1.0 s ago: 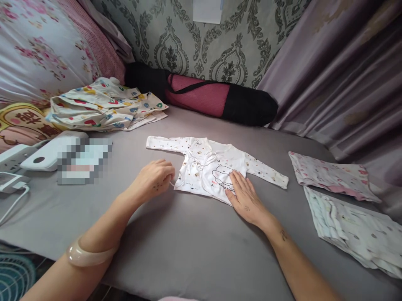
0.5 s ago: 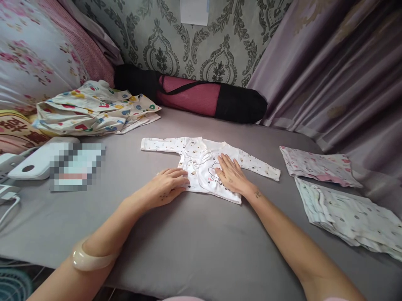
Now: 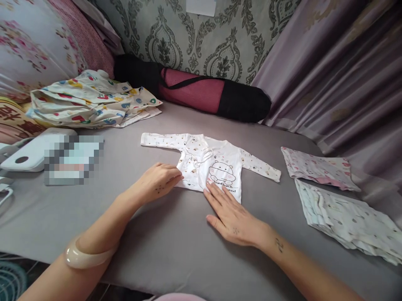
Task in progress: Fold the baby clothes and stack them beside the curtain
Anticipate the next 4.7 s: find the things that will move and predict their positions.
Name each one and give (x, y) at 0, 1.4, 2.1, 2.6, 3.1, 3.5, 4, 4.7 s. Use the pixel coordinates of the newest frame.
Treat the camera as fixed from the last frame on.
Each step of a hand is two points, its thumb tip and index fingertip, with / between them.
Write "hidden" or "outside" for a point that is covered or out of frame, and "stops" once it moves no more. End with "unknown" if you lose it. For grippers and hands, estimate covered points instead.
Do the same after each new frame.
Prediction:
white patterned baby shirt: (210, 167) (209, 162) (209, 167) (209, 166) (215, 168) (218, 169) (208, 167) (205, 167)
left hand: (182, 176)/(178, 182) (176, 174)/(172, 179) (171, 174)/(161, 176) (166, 168)/(158, 170) (197, 163)/(193, 160) (204, 166)/(203, 162) (229, 158)/(232, 157) (240, 159)/(241, 153)
right hand: (208, 217)/(204, 191) (191, 163)/(187, 156) (177, 209)/(171, 198) (199, 197)/(203, 178) (239, 187)/(233, 169) (236, 213)/(228, 208) (283, 169)/(278, 168) (276, 167)/(275, 169)

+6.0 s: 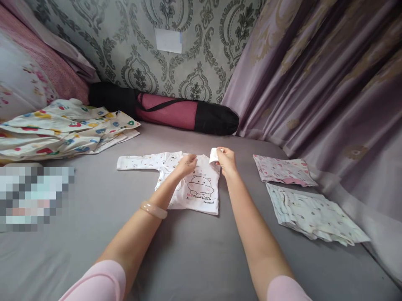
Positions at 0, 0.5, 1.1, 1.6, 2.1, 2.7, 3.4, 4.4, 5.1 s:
left hand: (196, 160)/(199, 158) (190, 155)/(189, 154) (186, 162)/(189, 157) (185, 165)/(187, 164) (184, 164)/(187, 163) (152, 154)/(153, 154) (129, 162)/(125, 161) (152, 137)/(147, 140) (195, 150)/(196, 153)
right hand: (218, 150)/(215, 148) (206, 153)/(202, 151) (193, 167)/(194, 160) (196, 166)/(198, 159) (202, 165)/(206, 156) (195, 165)/(198, 156) (177, 164)/(181, 159) (158, 165)/(164, 153) (206, 152)/(195, 157)

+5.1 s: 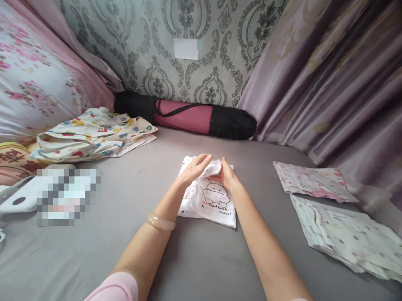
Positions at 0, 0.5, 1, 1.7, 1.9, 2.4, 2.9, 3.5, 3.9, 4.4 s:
left hand: (212, 156)/(212, 159) (184, 168)/(189, 157) (186, 170)/(191, 160) (202, 168)/(199, 162) (200, 168)/(194, 161) (199, 168)/(191, 161) (191, 169)/(190, 162) (187, 169)/(189, 164) (183, 166)/(184, 162) (179, 165)/(179, 160)

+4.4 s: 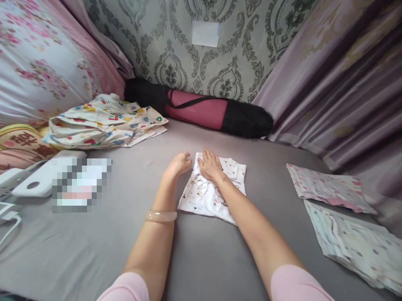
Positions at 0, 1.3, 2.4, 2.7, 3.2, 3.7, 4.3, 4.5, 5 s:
white patterned baby shirt: (214, 186) (214, 188) (219, 190) (219, 189) (221, 193) (227, 204) (221, 185) stops
left hand: (190, 160)/(190, 155) (197, 182)/(190, 177) (189, 202)/(192, 195) (178, 201)/(193, 191) (184, 207)/(195, 204) (192, 212)/(197, 212) (199, 168)/(199, 172) (198, 167)/(197, 171) (197, 165)/(195, 169)
right hand: (199, 158)/(203, 151) (232, 218)/(230, 199) (255, 227)/(236, 216) (258, 227)/(237, 213) (265, 232)/(242, 222) (277, 237)/(260, 224) (251, 181)/(246, 172) (249, 180)/(246, 173) (246, 178)/(246, 176)

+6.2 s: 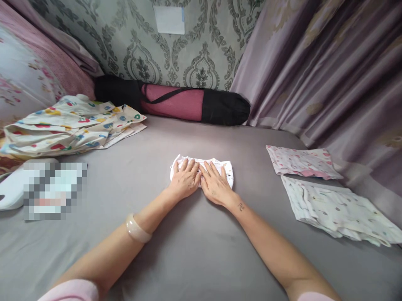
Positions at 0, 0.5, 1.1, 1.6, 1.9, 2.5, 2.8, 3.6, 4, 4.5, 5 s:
left hand: (200, 173)/(201, 164) (199, 174)/(193, 162) (189, 170)/(181, 160) (186, 167)/(179, 159) (184, 166)/(180, 159) (192, 170)/(190, 162) (191, 169)/(191, 163) (183, 167)/(189, 160) (178, 165)/(186, 160) (173, 161)/(180, 155) (166, 160)/(171, 154)
right hand: (203, 179)/(200, 166) (209, 176)/(212, 163) (216, 174)/(222, 163) (217, 172)/(223, 163) (219, 172)/(224, 163) (214, 174)/(219, 163) (214, 174)/(219, 163) (211, 168)/(215, 159) (195, 172)/(197, 161) (185, 170)/(186, 159) (176, 167)/(180, 156)

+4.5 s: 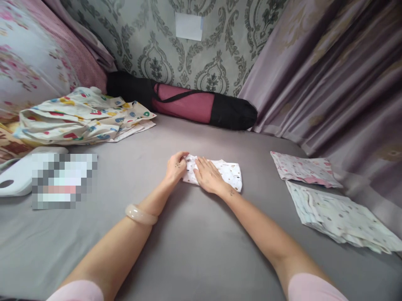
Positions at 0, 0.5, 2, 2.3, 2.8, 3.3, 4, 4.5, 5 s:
white patterned baby shirt: (212, 173) (212, 173) (210, 173) (209, 173) (208, 173) (209, 174) (218, 159) (213, 175) (212, 181)
left hand: (184, 160)/(190, 154) (176, 159)/(181, 152) (204, 171)/(201, 161) (200, 168)/(194, 159) (191, 160)/(191, 157) (189, 160)/(187, 159) (198, 142)/(191, 139) (185, 176)/(192, 176) (196, 163)/(197, 163)
right hand: (195, 169)/(196, 159) (187, 166)/(189, 156) (213, 174)/(214, 163) (219, 172)/(222, 162) (229, 167)/(225, 164) (233, 167)/(229, 165) (247, 156)/(245, 154) (243, 186)/(236, 186) (236, 165)/(227, 166)

